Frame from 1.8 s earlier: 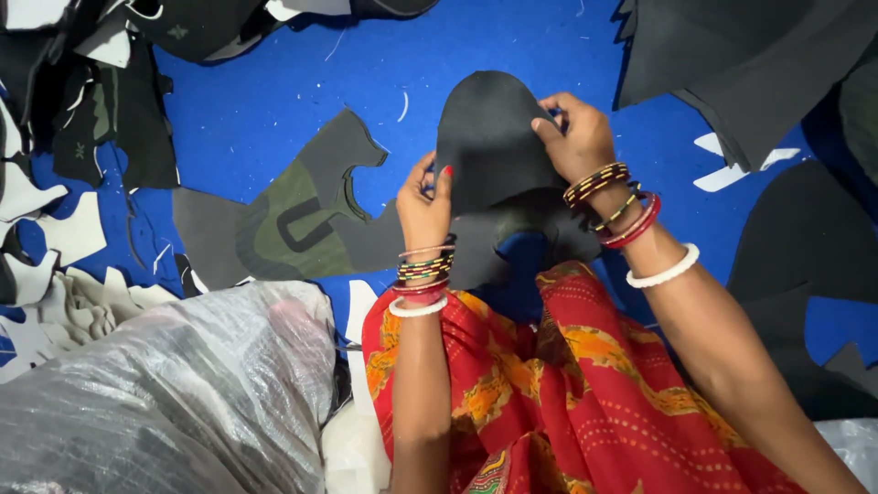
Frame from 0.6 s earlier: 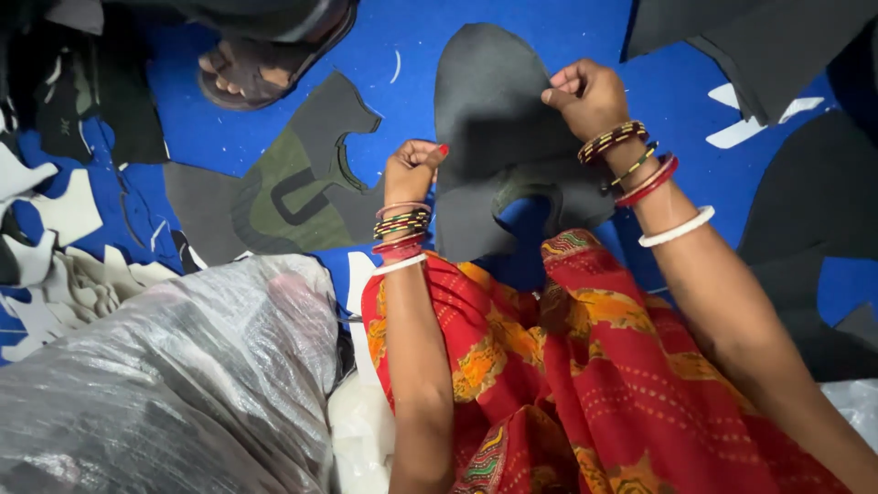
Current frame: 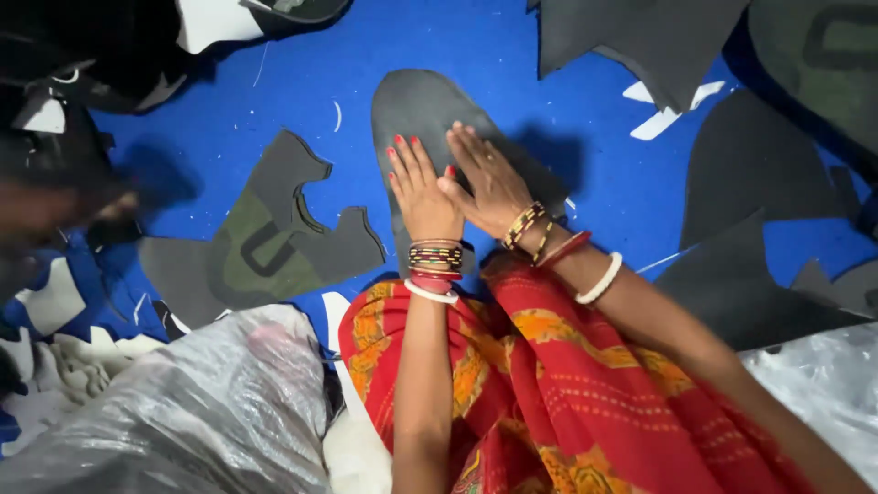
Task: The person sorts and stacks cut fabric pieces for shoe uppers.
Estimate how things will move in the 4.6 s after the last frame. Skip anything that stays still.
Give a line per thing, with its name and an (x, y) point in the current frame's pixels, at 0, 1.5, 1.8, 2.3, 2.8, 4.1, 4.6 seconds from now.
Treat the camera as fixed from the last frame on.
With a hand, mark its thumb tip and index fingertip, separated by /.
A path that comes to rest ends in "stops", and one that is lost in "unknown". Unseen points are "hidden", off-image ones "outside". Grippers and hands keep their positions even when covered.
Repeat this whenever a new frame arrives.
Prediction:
dark grey toe lining piece: (436, 134) (403, 156) (396, 143) (396, 143) (396, 143) (396, 143) hidden
green and grey shoe upper: (285, 233) (285, 233) (285, 233) (217, 247) (34, 257) hidden hidden
green and grey shoe upper: hidden hidden hidden hidden (271, 238) (250, 254) (413, 146)
left hand: (449, 170)/(412, 138) (298, 258)/(283, 295) (298, 276)/(282, 295) (352, 249)/(320, 249) (290, 268)/(279, 267) (209, 342)/(246, 300) (382, 224)/(359, 196)
right hand: (441, 186)/(446, 134) (393, 168)/(370, 124) (369, 280)/(323, 242) (229, 245)/(232, 242) (25, 213)/(10, 210) (311, 351)/(275, 339) (484, 145)/(488, 112)

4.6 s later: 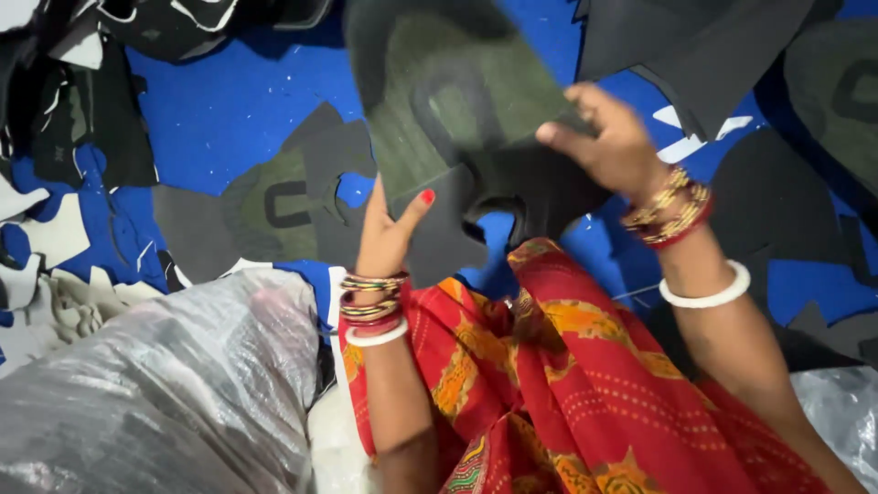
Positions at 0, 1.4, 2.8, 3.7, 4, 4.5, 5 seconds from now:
green and grey shoe upper: (466, 130) (452, 226) stops
dark grey toe lining piece: hidden (669, 5) (476, 129) (460, 123) (456, 121) (455, 113) (452, 107)
left hand: (423, 199)/(403, 169) (449, 197)/(368, 164) (422, 161)/(399, 122) (414, 176)/(407, 143) (403, 173)/(393, 168) (410, 172)/(396, 169) (451, 150)/(429, 106)
right hand: (542, 138)/(549, 110) (635, 49)/(648, 68) (525, 116)/(534, 83) (484, 109)/(504, 79) (493, 111)/(505, 83) (492, 111)/(510, 85) (461, 165)/(486, 108)

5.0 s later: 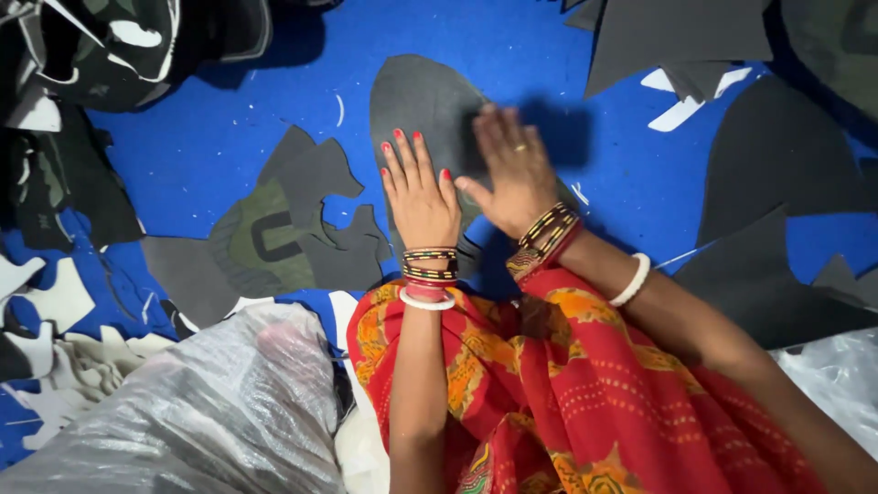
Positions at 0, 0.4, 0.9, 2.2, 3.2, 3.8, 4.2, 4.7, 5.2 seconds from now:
dark grey toe lining piece: (436, 130) (449, 133) (464, 152) hidden hidden hidden hidden hidden hidden
dark grey toe lining piece: (761, 288) (761, 288) (761, 288) (761, 288) (778, 158) (457, 159) (461, 145) (458, 130) (448, 126)
left hand: (446, 172)/(413, 134) (455, 178)/(423, 138) (459, 181)/(412, 141) (456, 181)/(370, 173) (449, 200)/(389, 161) (413, 185)/(385, 157) (416, 169)/(392, 150) (407, 164)/(392, 154) (471, 163)/(433, 130)
right hand: (458, 188)/(472, 123) (393, 165)/(384, 112) (468, 103)/(460, 89) (637, 89)/(647, 81) (784, 186)/(795, 154) (493, 144)/(504, 103) (495, 130)/(510, 92) (490, 128)/(526, 96) (466, 174)/(456, 124)

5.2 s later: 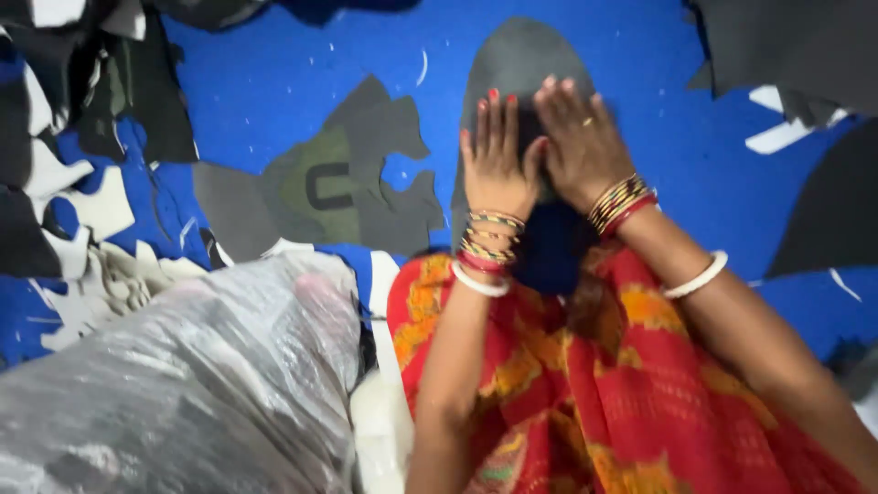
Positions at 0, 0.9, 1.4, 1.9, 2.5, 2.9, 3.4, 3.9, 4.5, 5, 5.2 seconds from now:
green and grey shoe upper: (515, 222) (515, 222) (515, 222) (529, 202) (467, 227) (257, 330) (287, 333) (275, 325) stops
dark grey toe lining piece: (528, 96) (523, 83) (537, 117) (536, 99) (469, 93) (180, 278) (212, 318) (212, 299) stops
green and grey shoe upper: (346, 178) (346, 178) (346, 178) (346, 178) (346, 178) (327, 194) (353, 182) (340, 122) (543, 132) (499, 223) (499, 223)
dark grey toe lining piece: hidden hidden hidden hidden hidden hidden hidden hidden outside (753, 7) (573, 96)
left hand: (540, 141)/(508, 98) (535, 128)/(502, 77) (350, 205)/(299, 230) (469, 158)/(449, 145) (401, 189)/(373, 149) (188, 324)/(145, 326) (226, 358)/(170, 366) (344, 203)/(271, 194) (528, 203)/(460, 135) (529, 179)/(436, 116) (499, 164)/(436, 101)
right hand: (530, 152)/(532, 97) (565, 114)/(612, 57) (647, 174)/(675, 137) (620, 178)/(635, 157) (582, 120)/(581, 106) (350, 164)/(347, 139) (382, 143)/(363, 95) (466, 131)/(468, 74) (691, 34)/(729, 17) outside (631, 88)/(639, 63)

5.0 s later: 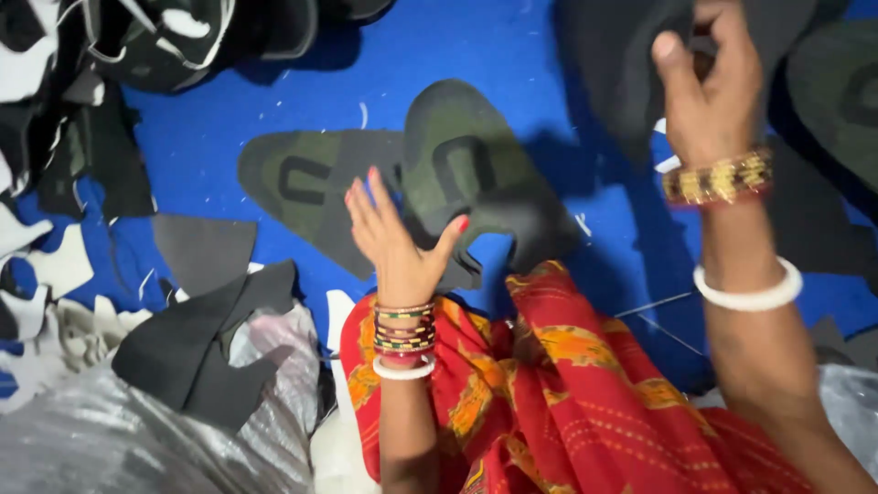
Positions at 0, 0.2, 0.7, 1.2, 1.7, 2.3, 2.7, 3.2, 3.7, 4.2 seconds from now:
dark grey toe lining piece: (631, 62) (482, 151) (456, 176) (459, 169) (449, 158) (456, 148) (463, 156) (442, 143) (435, 161) hidden
green and grey shoe upper: (327, 185) (327, 185) (327, 185) (327, 185) (327, 185) (327, 185) (327, 185) (327, 185) (271, 234) (432, 176)
left hand: (463, 223)/(365, 175) (425, 216)/(360, 163) (407, 200)/(395, 174) (409, 192)/(399, 170) (381, 188)/(363, 172) (496, 215)/(446, 164) (459, 229)/(435, 187) (405, 223)/(407, 199) (263, 234)/(240, 217) (411, 228)/(391, 192)
right hand: (667, 44)/(682, 35) (531, 140)/(536, 118) (492, 148)/(499, 125) (493, 145)/(513, 129) (495, 163)/(519, 118) (475, 189)/(470, 142) (405, 199)/(403, 151) (396, 174)/(378, 143) (402, 145)/(389, 103) (514, 200)/(517, 188)

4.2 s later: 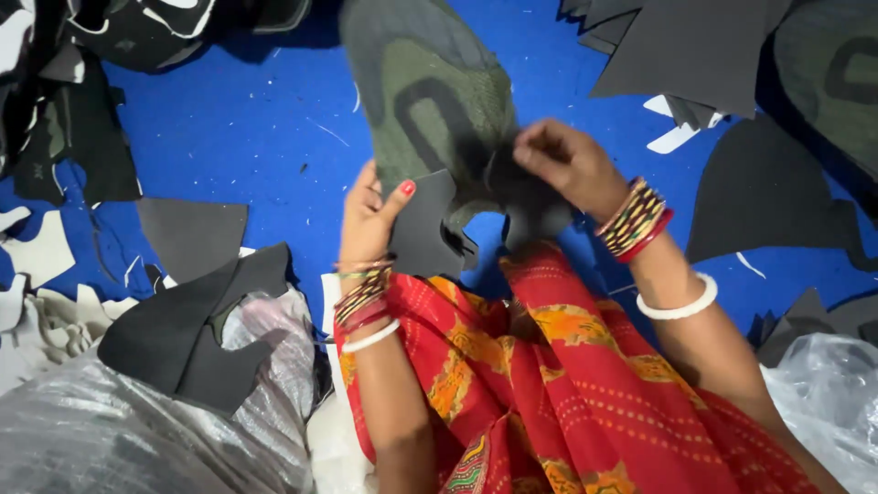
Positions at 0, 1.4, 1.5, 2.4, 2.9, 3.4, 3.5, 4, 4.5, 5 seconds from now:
green and grey shoe upper: (439, 130) (428, 208) (428, 208) (428, 208) (428, 208) (428, 208) (428, 208) (440, 200) (451, 193) (462, 186)
dark grey toe lining piece: hidden (690, 22) (672, 11) (466, 140) (456, 128) (460, 123) (451, 121) (462, 109) (461, 116) (460, 102)
left hand: (413, 188)/(394, 151) (462, 180)/(380, 133) (500, 186)/(443, 124) (419, 164)/(402, 136) (403, 165)/(393, 152) (406, 161)/(395, 155) (402, 164)/(382, 152) (471, 152)/(437, 109) (469, 152)/(440, 109) (422, 138)/(421, 105)
right hand: (519, 162)/(522, 152) (715, 43)/(757, 17) (654, 67)/(676, 37) (488, 128)/(501, 93) (494, 123)/(521, 100) (509, 123)/(537, 110) (505, 122)/(526, 97) (471, 158)/(497, 98) (427, 63)/(452, 41) (583, 114)/(587, 120)

